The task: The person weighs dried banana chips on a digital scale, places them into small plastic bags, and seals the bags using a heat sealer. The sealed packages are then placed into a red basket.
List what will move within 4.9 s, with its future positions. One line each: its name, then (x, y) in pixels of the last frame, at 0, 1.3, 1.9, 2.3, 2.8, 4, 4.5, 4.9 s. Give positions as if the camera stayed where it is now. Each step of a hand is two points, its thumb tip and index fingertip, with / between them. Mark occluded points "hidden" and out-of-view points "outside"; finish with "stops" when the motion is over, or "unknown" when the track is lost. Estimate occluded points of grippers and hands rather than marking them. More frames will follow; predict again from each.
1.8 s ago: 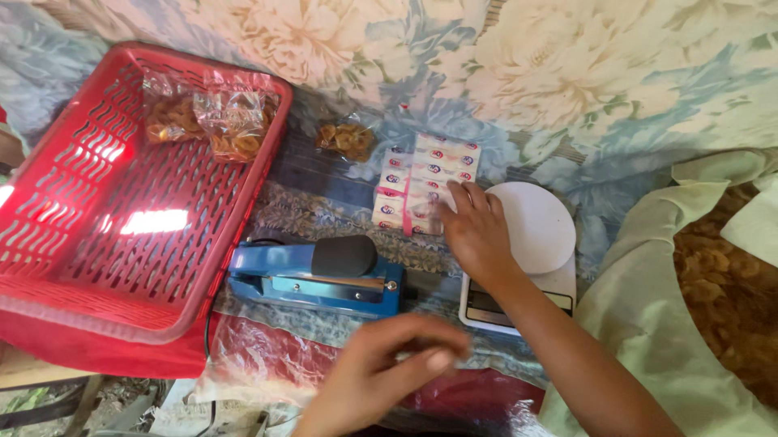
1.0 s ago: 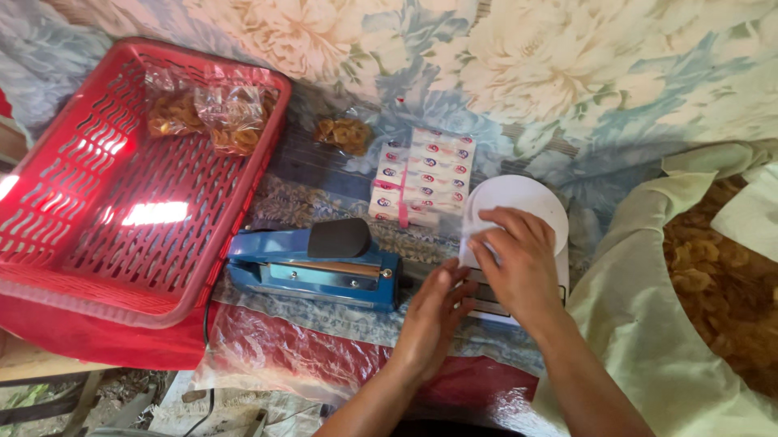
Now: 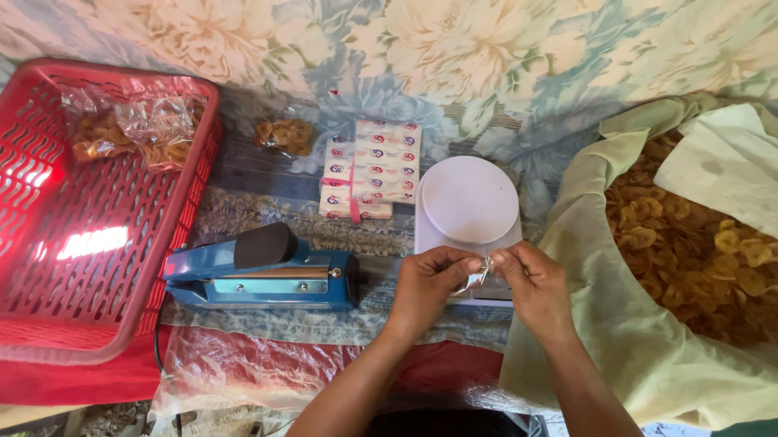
small clear plastic bag: (477, 272) (494, 250) (505, 241) (507, 212) (493, 211) (512, 211) stops
left hand: (473, 262)/(478, 264) (507, 271)/(488, 227) (490, 235)/(487, 224) (497, 230)/(493, 219) (499, 225)/(488, 178) (504, 221)/(502, 212) (509, 213)/(502, 210) (512, 208)/(506, 202)
right hand: (495, 255)/(493, 261) (509, 243)/(503, 235) (528, 240)/(533, 224) (527, 252)/(521, 231) (511, 252)/(498, 207) (720, 237)/(731, 232) (694, 244)/(720, 207) (704, 211)/(706, 189)

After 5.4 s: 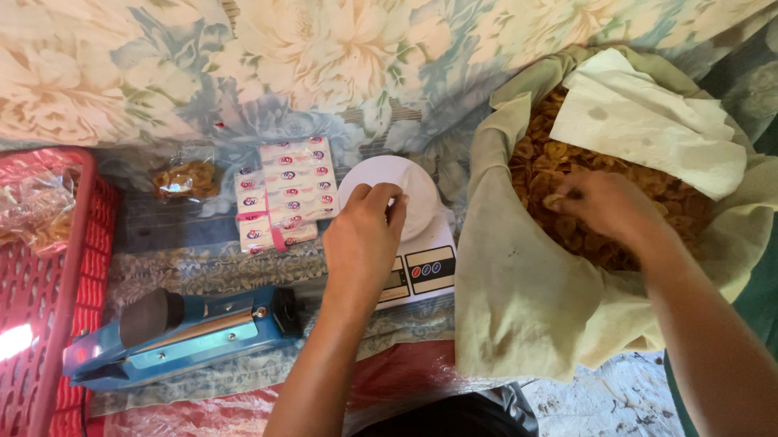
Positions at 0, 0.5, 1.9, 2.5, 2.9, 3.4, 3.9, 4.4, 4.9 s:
pinch of banana chips: (554, 202) (559, 187) hidden hidden hidden hidden hidden hidden hidden
pinch of banana chips: hidden hidden hidden (425, 183) (411, 195) hidden hidden hidden hidden
left hand: (403, 198)/(396, 198) (406, 201)/(399, 197) (403, 189)/(394, 189) (407, 191)/(397, 187) (397, 190)/(391, 189) (395, 184)/(392, 186) (394, 181)/(391, 187) (398, 189)/(392, 193) (404, 191)/(397, 194)
right hand: (553, 205)/(564, 195) (570, 186)/(570, 181) (549, 201)/(562, 186) (446, 179)/(442, 170) (410, 200)/(413, 190) (508, 153)/(507, 145) (577, 201)/(575, 185) (577, 204)/(572, 176) (575, 228)/(567, 207)

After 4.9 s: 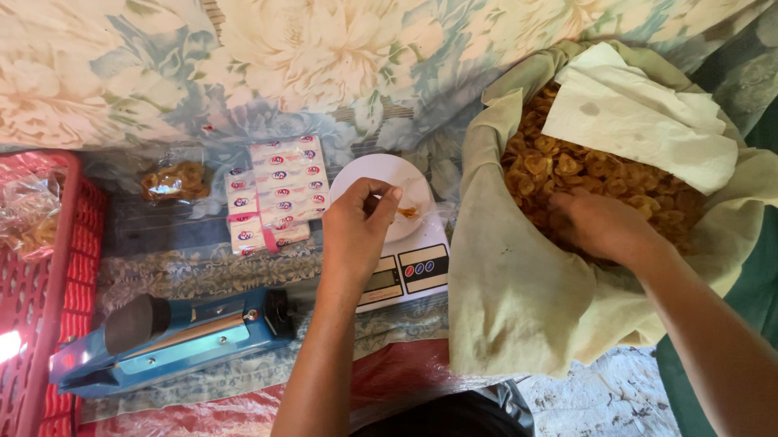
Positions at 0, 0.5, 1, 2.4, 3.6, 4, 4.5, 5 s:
small clear plastic bag: (410, 205) (408, 204) (402, 214) (407, 202) (394, 197) (403, 209) stops
pinch of banana chips: hidden (467, 162) (407, 195) hidden hidden hidden hidden hidden
left hand: (395, 192)/(389, 195) (396, 190)/(391, 189) (388, 180)/(390, 185) (387, 188)/(386, 190) (379, 179)/(380, 181) (387, 184)/(382, 183) (385, 186)/(384, 189) (385, 188)/(384, 191)
right hand: (567, 225)/(558, 204) (456, 193)/(436, 149) (423, 210)/(404, 182) (577, 161)/(567, 160) (450, 165)/(445, 149) (586, 200)/(587, 181) (576, 199)/(571, 180) (572, 204)/(569, 198)

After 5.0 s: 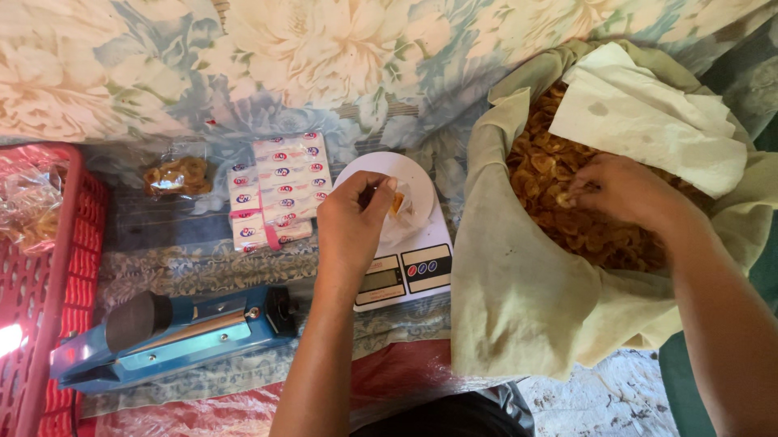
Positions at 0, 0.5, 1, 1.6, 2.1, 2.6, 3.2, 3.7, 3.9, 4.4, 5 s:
pinch of banana chips: (565, 198) (446, 176) (396, 195) hidden hidden hidden hidden hidden hidden hidden hidden
left hand: (390, 183)/(389, 185) (388, 176)/(388, 182) (385, 179)/(387, 183) (380, 180)/(384, 184) (387, 180)/(389, 183) (386, 178)/(390, 183) (373, 179)/(375, 183) (386, 183)/(388, 186) (386, 184)/(388, 189) (385, 184)/(387, 189) (379, 184)/(381, 189)
right hand: (577, 202)/(574, 196) (462, 178)/(453, 174) (414, 191)/(411, 184) (578, 221)/(575, 196) (584, 197)/(579, 200) (414, 199)/(409, 189) (480, 159)/(471, 140) (589, 213)/(588, 188) (582, 218)/(577, 193) (556, 201)/(560, 188) (569, 173)/(560, 146)

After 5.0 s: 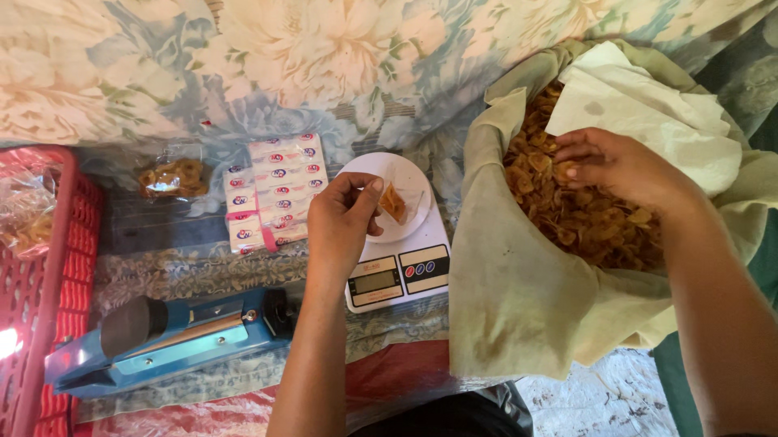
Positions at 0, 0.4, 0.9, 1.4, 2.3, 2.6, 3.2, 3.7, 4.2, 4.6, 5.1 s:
small clear plastic bag: (397, 203) (394, 200) (379, 206) (393, 205) (392, 210) (393, 208) (393, 212) (381, 205) (371, 210) (385, 210) (393, 206)
pinch of banana chips: (565, 171) (398, 190) hidden hidden hidden hidden hidden hidden hidden hidden hidden
pinch of banana chips: hidden hidden hidden hidden (568, 185) (553, 170) (493, 162) (399, 179) hidden hidden hidden
left hand: (376, 182)/(379, 188) (381, 179)/(383, 184) (359, 177)/(365, 179) (371, 181)/(375, 184) (375, 185)/(377, 190) (377, 186)/(379, 191) (381, 186)/(383, 187) (360, 186)/(367, 185) (348, 183)/(356, 181) (363, 184)/(371, 185) (368, 186)/(376, 188)
right hand: (565, 171)/(556, 144) (407, 193)/(391, 161) (518, 129)/(509, 111) (543, 183)/(542, 152) (573, 177)/(568, 175) (559, 180)/(554, 155) (502, 169)/(493, 160) (419, 184)/(416, 171) (372, 212)/(365, 191) (524, 144)/(534, 133) (521, 151)/(524, 135)

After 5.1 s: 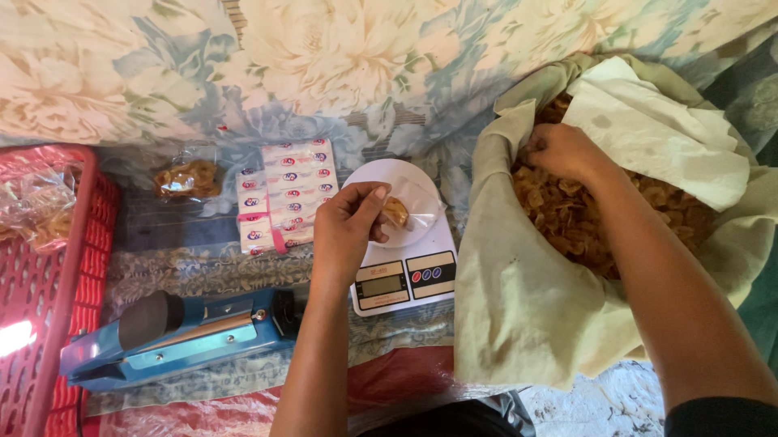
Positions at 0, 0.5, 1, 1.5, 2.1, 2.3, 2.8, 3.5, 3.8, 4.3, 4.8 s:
small clear plastic bag: (404, 211) (403, 212) (406, 204) (407, 204) (408, 204) (405, 205) (397, 204) (396, 199) (396, 187) (385, 221) (395, 215)
pinch of banana chips: hidden hidden hidden hidden (471, 165) (409, 197) hidden hidden hidden hidden hidden
left hand: (380, 190)/(387, 193) (380, 184)/(388, 186) (379, 189)/(385, 187) (385, 191)/(389, 190) (385, 188)/(390, 188) (386, 189)/(390, 190) (372, 187)/(377, 187) (398, 232)/(366, 185) (399, 225)/(380, 186) (395, 233)/(376, 180) (392, 240)/(373, 188)
right hand: (531, 161)/(534, 146) (431, 205)/(429, 195) (450, 174)/(445, 167) (520, 157)/(530, 141) (482, 173)/(482, 164) (421, 198)/(418, 189) (429, 213)/(428, 203) (436, 172)/(430, 169) (443, 196)/(445, 158) (408, 230)/(404, 214) (421, 211)/(418, 192)

